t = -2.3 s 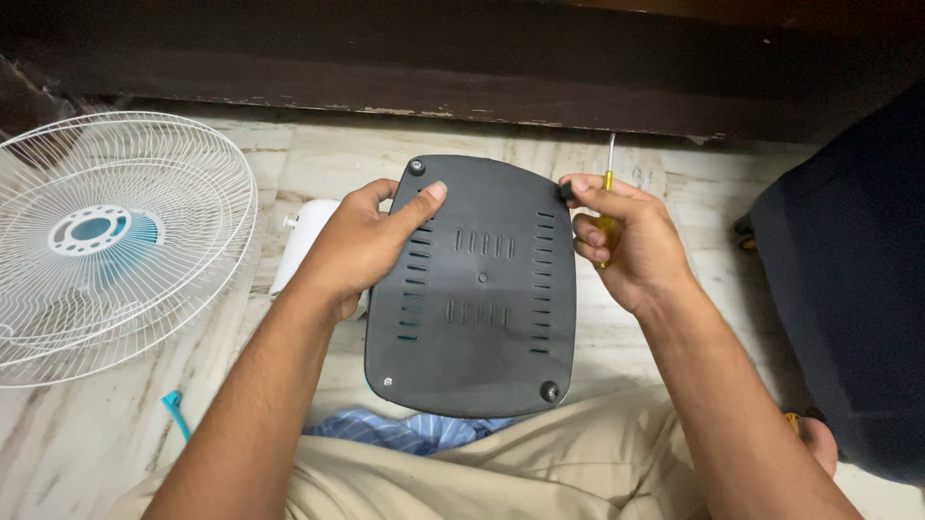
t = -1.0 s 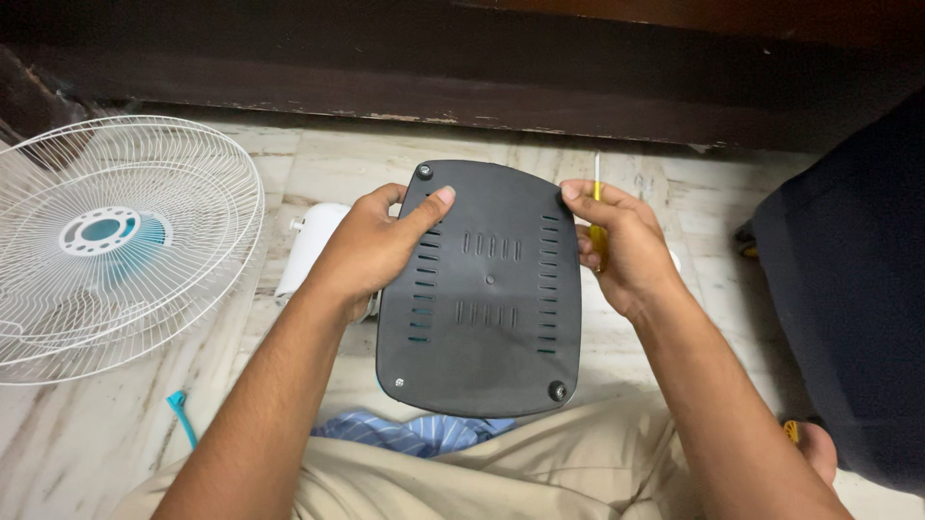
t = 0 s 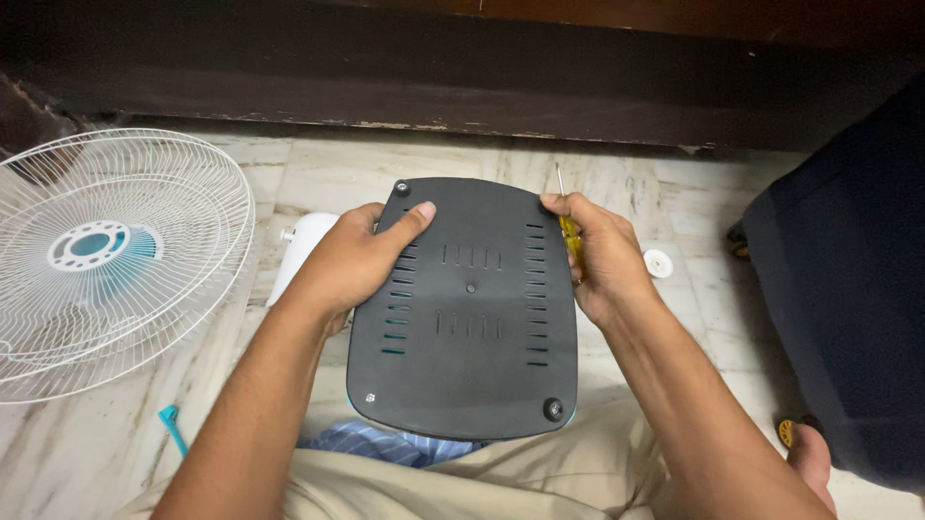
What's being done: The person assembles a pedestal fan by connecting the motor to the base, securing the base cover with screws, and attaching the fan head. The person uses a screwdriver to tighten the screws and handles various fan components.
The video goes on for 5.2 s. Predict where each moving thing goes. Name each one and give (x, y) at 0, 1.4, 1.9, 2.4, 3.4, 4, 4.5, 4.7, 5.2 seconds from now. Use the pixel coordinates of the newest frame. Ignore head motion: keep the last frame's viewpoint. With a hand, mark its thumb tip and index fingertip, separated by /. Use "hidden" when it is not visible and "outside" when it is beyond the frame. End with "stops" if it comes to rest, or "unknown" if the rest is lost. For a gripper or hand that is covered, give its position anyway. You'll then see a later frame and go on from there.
yellow screwdriver: (569, 228) (616, 197) (648, 165) (616, 146) (578, 150) (591, 151) (577, 149) stops
left hand: (428, 209)/(420, 232) (534, 200)/(530, 180) (532, 203)/(537, 185) (537, 209)/(543, 188) (535, 209)/(544, 188) (536, 210)/(541, 190) (539, 216)/(542, 194) stops
right hand: (550, 199)/(548, 220) (640, 171)/(608, 155) (619, 154)/(600, 163) (586, 165)/(670, 104) (575, 158)/(590, 95) (567, 152)/(603, 90) (549, 157)/(574, 95) (579, 147)/(577, 93) (584, 154)/(590, 106)

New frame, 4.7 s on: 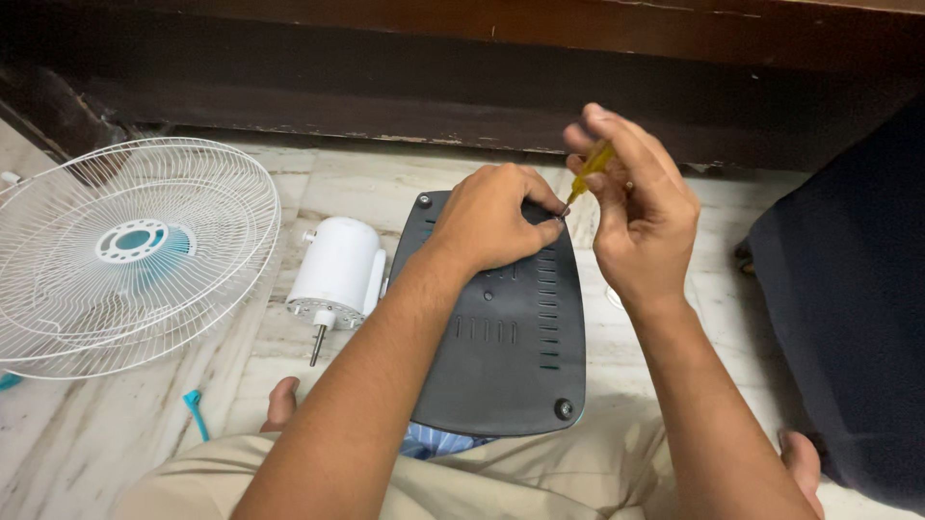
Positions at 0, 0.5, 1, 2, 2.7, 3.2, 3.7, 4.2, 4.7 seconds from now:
right hand: (591, 169)/(590, 121) (596, 175)/(602, 133) (603, 172)/(611, 125) (592, 161)/(596, 127) (594, 174)/(606, 124) (578, 171)/(599, 128) (595, 169)/(602, 112) (602, 166)/(607, 131) (600, 171)/(605, 133)

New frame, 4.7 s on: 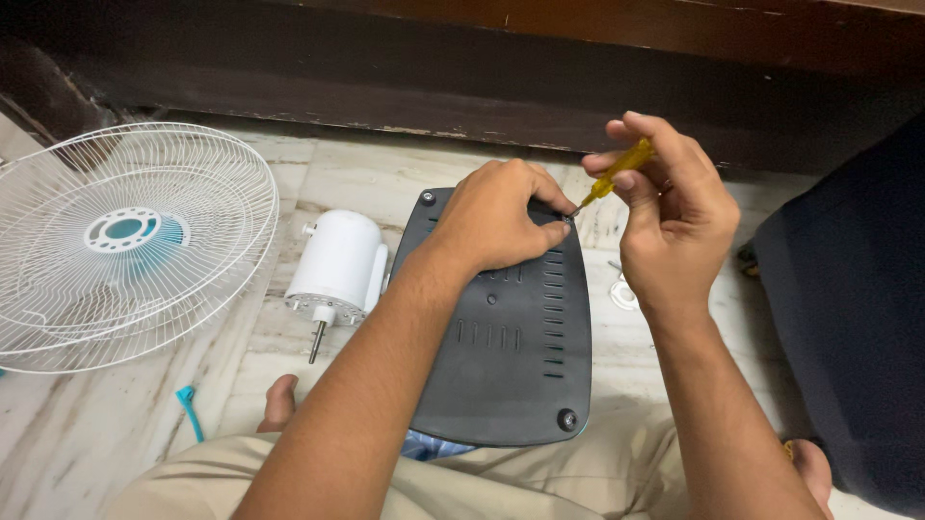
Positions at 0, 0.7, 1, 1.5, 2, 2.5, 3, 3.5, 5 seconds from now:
turquoise fan base with black bottom cover: (493, 315) (491, 313) (486, 315) (508, 319) (536, 302) (560, 265) (565, 275) (567, 282) (519, 267)
yellow screwdriver: (614, 173) (614, 178) (613, 182) (680, 196) (608, 250) (634, 300) hidden hidden hidden
left hand: (562, 235)/(571, 212) (559, 232)/(569, 209) (553, 232)/(566, 208) (559, 221)/(565, 201) (548, 172)/(553, 150) (371, 278)/(361, 264) (374, 264)/(364, 258) (370, 260)/(363, 256) (463, 295)/(469, 272)
right hand: (617, 166)/(626, 126) (606, 168)/(623, 131) (604, 168)/(619, 147) (685, 172)/(732, 129) (566, 252)/(568, 253) (612, 261)/(596, 273) (591, 281)/(580, 280) (612, 288)/(616, 285) (557, 294)/(557, 230)

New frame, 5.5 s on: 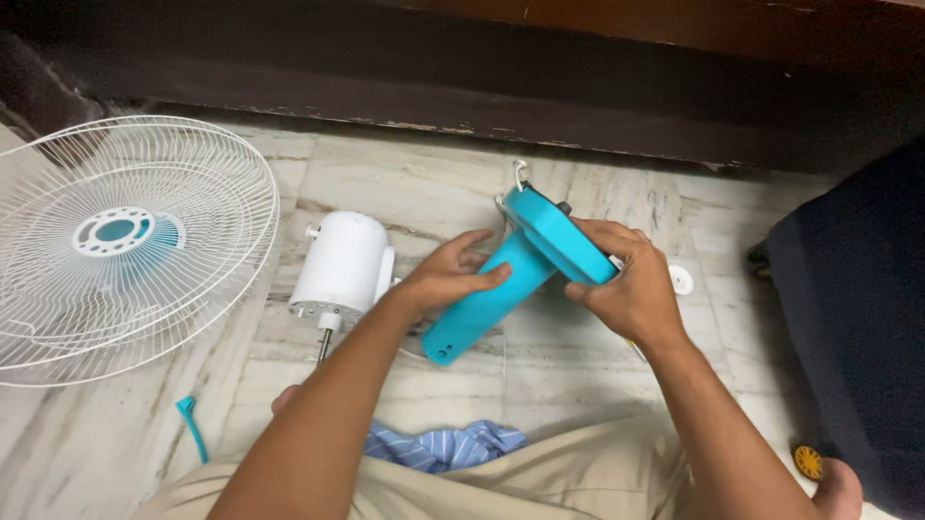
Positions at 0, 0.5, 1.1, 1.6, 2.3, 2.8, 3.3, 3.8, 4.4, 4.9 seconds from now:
turquoise fan base with black bottom cover: (529, 260) (508, 256) (542, 289) (551, 288) (550, 291) (568, 301) (562, 283) (558, 270) (564, 271) (592, 261)
white fan motor: (343, 269) (343, 269) (343, 269) (343, 269) (343, 269) (343, 269) (343, 269) (321, 275) (326, 271) (328, 268)
white power cord with plug: (515, 182) (515, 182) (566, 211) (629, 226) (598, 252) hidden hidden hidden (633, 279) hidden
left hand: (501, 264)/(485, 235) (516, 199)/(465, 166) (606, 302)/(579, 209) (612, 309)/(567, 231) (612, 325)/(565, 228) (573, 340)/(575, 236) (385, 247)/(349, 194) (398, 264)/(392, 238) (401, 331)/(414, 293) (418, 326)/(417, 315)
right hand: (572, 292)/(565, 227) (537, 314)/(532, 229) (609, 210)/(580, 202) (652, 219)/(674, 179) (605, 223)/(609, 209) (582, 254)/(616, 248) (582, 260)/(600, 215) (579, 277)/(606, 211) (502, 341)/(478, 277) (532, 311)/(504, 257)

